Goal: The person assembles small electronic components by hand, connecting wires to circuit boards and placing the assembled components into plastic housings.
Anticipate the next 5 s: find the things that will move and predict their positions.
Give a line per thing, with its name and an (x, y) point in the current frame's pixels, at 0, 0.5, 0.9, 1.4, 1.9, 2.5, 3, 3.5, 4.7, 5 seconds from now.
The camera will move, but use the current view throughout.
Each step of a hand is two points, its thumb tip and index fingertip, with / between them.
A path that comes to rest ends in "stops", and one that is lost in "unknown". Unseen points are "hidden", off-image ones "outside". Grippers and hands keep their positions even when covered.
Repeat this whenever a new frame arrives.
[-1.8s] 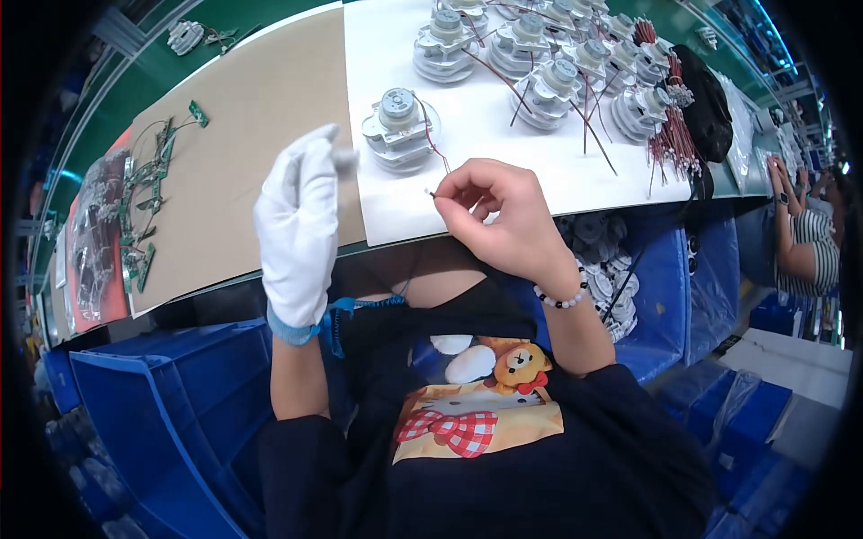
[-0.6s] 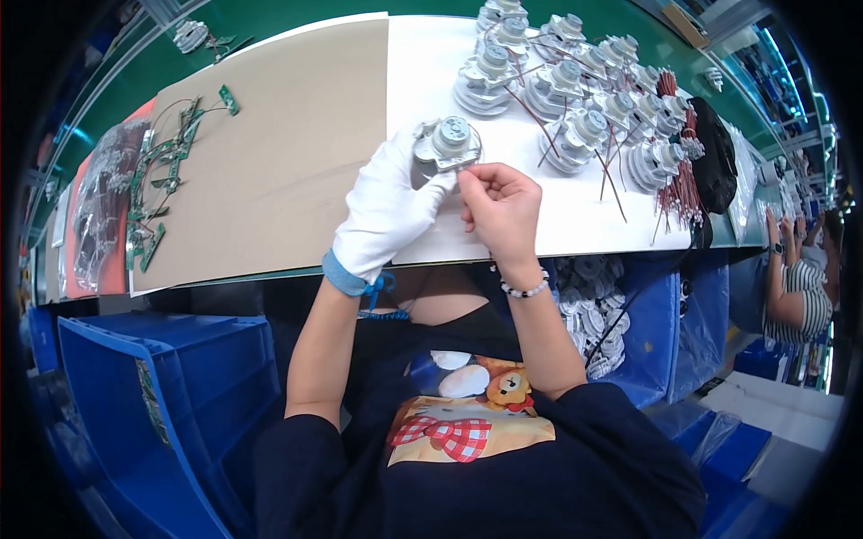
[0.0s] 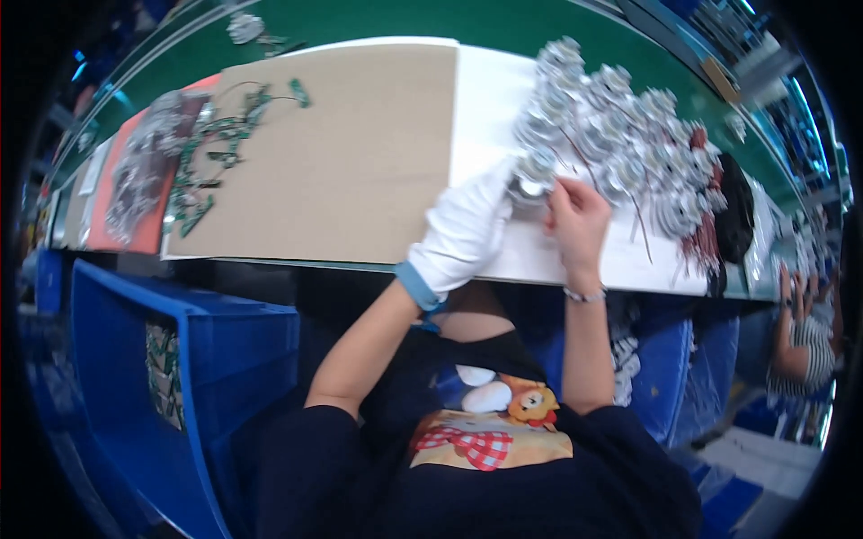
white plastic motor assembly: (531, 178) (528, 204) stops
red and black connector wire: (552, 185) (509, 260) (517, 257) stops
wired pair of green circuit boards: (298, 92) (250, 103) (353, 117) (353, 117) (350, 119) (363, 122) (383, 119) (485, 226) (479, 258) (470, 272)
left hand: (500, 204)/(511, 159) (309, 95)/(292, 96) (337, 44)/(345, 43) (296, 115)/(299, 106) (325, 134)/(312, 119) (355, 106)/(309, 120) (403, 108)/(370, 109) (464, 247)/(470, 227) (450, 265)/(455, 251) (445, 278)/(449, 263)
right hand: (552, 182)/(548, 182) (517, 261)/(506, 256) (507, 291)/(493, 289) (569, 265)/(570, 252) (550, 268)/(547, 261) (533, 271)/(530, 267) (529, 285)/(520, 282) (540, 243)/(529, 233) (523, 287)/(526, 284) (510, 290)/(512, 287)

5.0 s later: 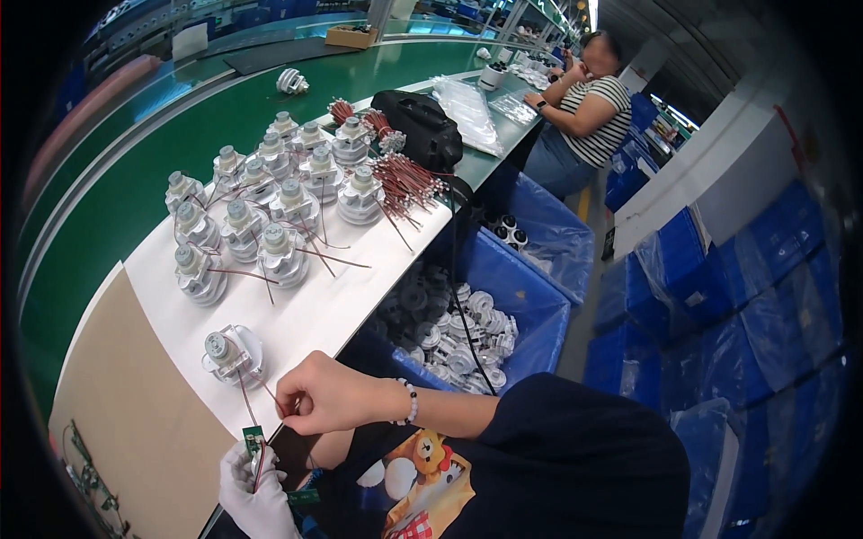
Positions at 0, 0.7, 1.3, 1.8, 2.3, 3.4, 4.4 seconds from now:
red and black connector wire: (247, 400) (247, 400) (247, 400) (247, 400) (247, 400) (247, 400) (272, 443)
wired pair of green circuit boards: (255, 445) (265, 432) (268, 416) (290, 416) (243, 461) (210, 454) (237, 449)
left hand: (260, 455)/(251, 442) (272, 446)/(254, 430) (276, 440)/(255, 424) (299, 444)/(269, 422) (247, 484)/(229, 461) (226, 480)/(202, 457) (251, 476)/(226, 452)
right hand: (290, 421)/(290, 417) (273, 413)/(267, 406) (274, 409)/(274, 404) (290, 427)/(275, 419) (269, 437)/(255, 429) (185, 386)/(184, 390) (300, 481)/(307, 475)

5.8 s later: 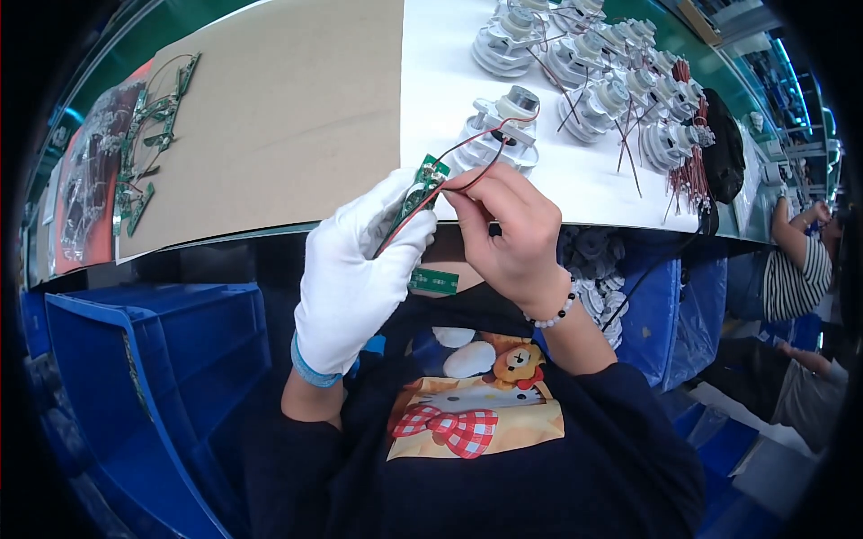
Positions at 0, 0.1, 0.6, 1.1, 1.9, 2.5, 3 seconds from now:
white plastic motor assembly: (500, 132) (500, 132) (491, 116) (427, 105) (415, 99) (447, 77) hidden
red and black connector wire: (485, 167) (486, 165) (479, 134) (455, 133) hidden hidden hidden
wired pair of green circuit boards: (423, 186) (426, 186) (441, 165) (444, 171) (393, 160) (409, 166) hidden
left hand: (424, 219)/(420, 174) (426, 221)/(423, 176) (443, 199)/(439, 159) (444, 202)/(440, 164) (377, 119)/(339, 56) (455, 115)/(435, 67) outside
right hand: (454, 195)/(453, 183) (454, 193)/(455, 183) (472, 179)/(463, 168) (462, 182)/(449, 175) (467, 175)/(463, 169) (449, 162)/(444, 161) (455, 163)/(448, 159)

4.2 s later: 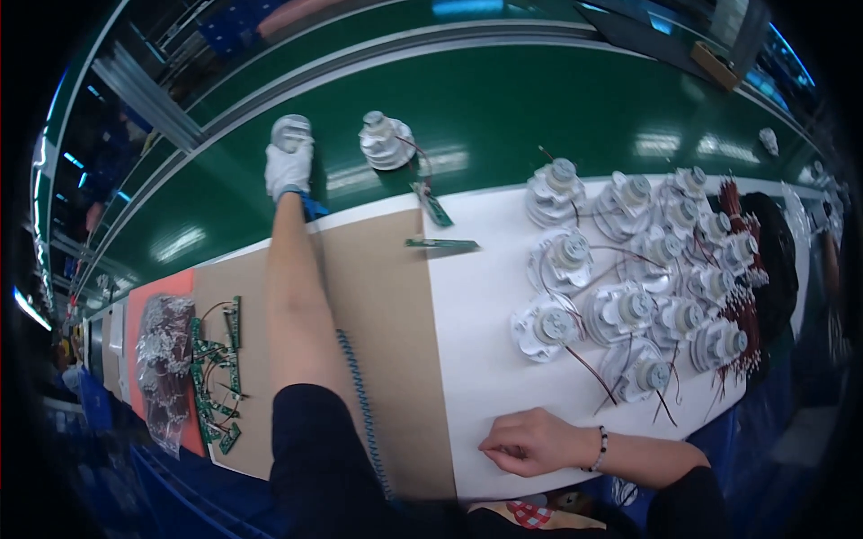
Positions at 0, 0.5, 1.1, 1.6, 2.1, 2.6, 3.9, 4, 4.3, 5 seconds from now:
white plastic motor assembly: (291, 133) (245, 160) (503, 434) (516, 448) (516, 448) (516, 448) (516, 448) (516, 448) (516, 448) (560, 441)
red and black connector wire: hidden hidden hidden (717, 351) (588, 483) (550, 505) (588, 464) (589, 462) (588, 441) (565, 438)
left hand: (303, 140)/(276, 150) (237, 138)/(232, 162) (520, 429)/(468, 418) (480, 443)/(434, 424) (550, 530)/(547, 497) (539, 512)/(526, 512) (536, 493)/(525, 450) (533, 500)/(527, 460) (509, 442)/(530, 402) (551, 448)/(556, 398)
right hand: (489, 453)/(486, 450) (486, 447)/(485, 444) (709, 379)/(711, 374) (718, 352)/(722, 349) (628, 486)/(636, 490) (563, 515)/(568, 515) (581, 450)/(579, 441) (589, 447)/(586, 437) (581, 446)/(582, 440) (566, 446)/(569, 441)

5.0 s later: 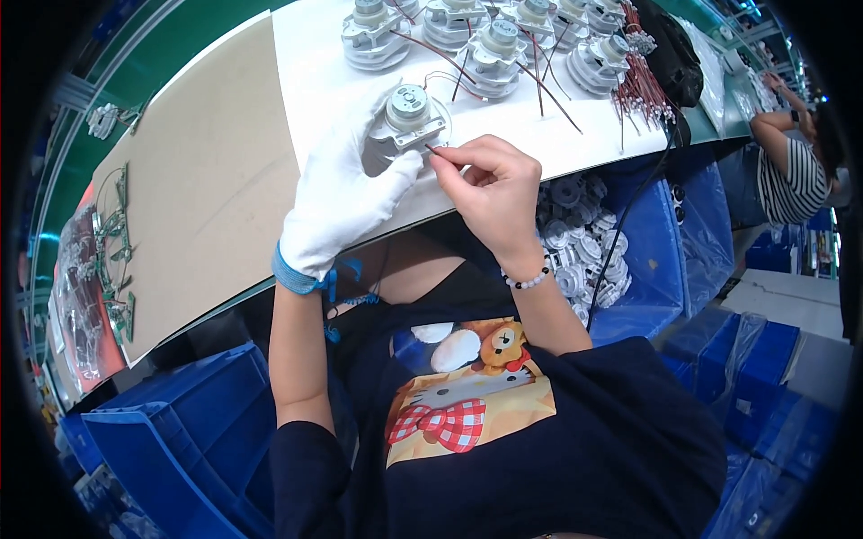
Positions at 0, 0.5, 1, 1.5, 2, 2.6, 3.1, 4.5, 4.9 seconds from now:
white plastic motor assembly: (410, 121) (412, 122) (419, 114) (425, 129) (429, 124) (429, 126) (424, 117) (430, 130) (430, 130)
red and black connector wire: (431, 150) (431, 148) (433, 142) (442, 156) (449, 151) (452, 155) hidden (497, 182) (484, 175)
wired pair of green circuit boards: hidden hidden hidden hidden hidden hidden hidden (64, 178) (258, 126)
left hand: (414, 156)/(396, 87) (420, 155)/(397, 91) (419, 145)/(401, 86) (433, 163)/(399, 98) (436, 159)/(406, 94) (438, 159)/(411, 101) (433, 160)/(408, 90) unknown
right hand: (439, 161)/(439, 152) (438, 160)/(441, 155) (438, 146)/(437, 141) (443, 158)/(440, 159) (450, 151)/(445, 155) (455, 146)/(449, 158) (465, 143)/(455, 151) (496, 202)/(485, 210) (479, 206)/(465, 210)

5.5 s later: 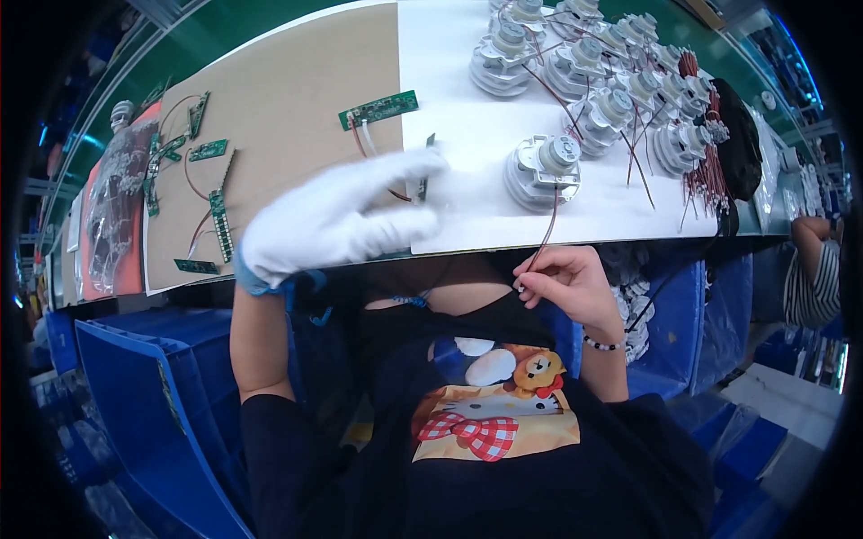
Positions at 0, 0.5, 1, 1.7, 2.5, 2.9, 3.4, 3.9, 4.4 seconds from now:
red and black connector wire: (547, 233) (535, 233) (538, 230) (529, 221) (516, 210) (523, 206) (530, 210) (539, 217) (545, 217)
wired pair of green circuit boards: (423, 168) (441, 171) (368, 159) (409, 126) (423, 131) (469, 227) (482, 226) (491, 219) (496, 212)
left hand: (399, 196)/(422, 157) (427, 167)/(441, 162) (373, 185)/(340, 177) (380, 51)/(397, 43) (432, 139)/(409, 149) (458, 241)/(447, 249) (468, 236)/(454, 245) (480, 233)/(474, 242) (478, 237)/(471, 240)
right hand: (524, 275)/(513, 273) (515, 277)/(507, 274) (514, 272)/(508, 266) (509, 252)/(504, 245) (488, 229)/(476, 226) (487, 222)/(493, 223) (503, 226)/(509, 226) (499, 227)/(511, 227) (512, 227)/(497, 215)

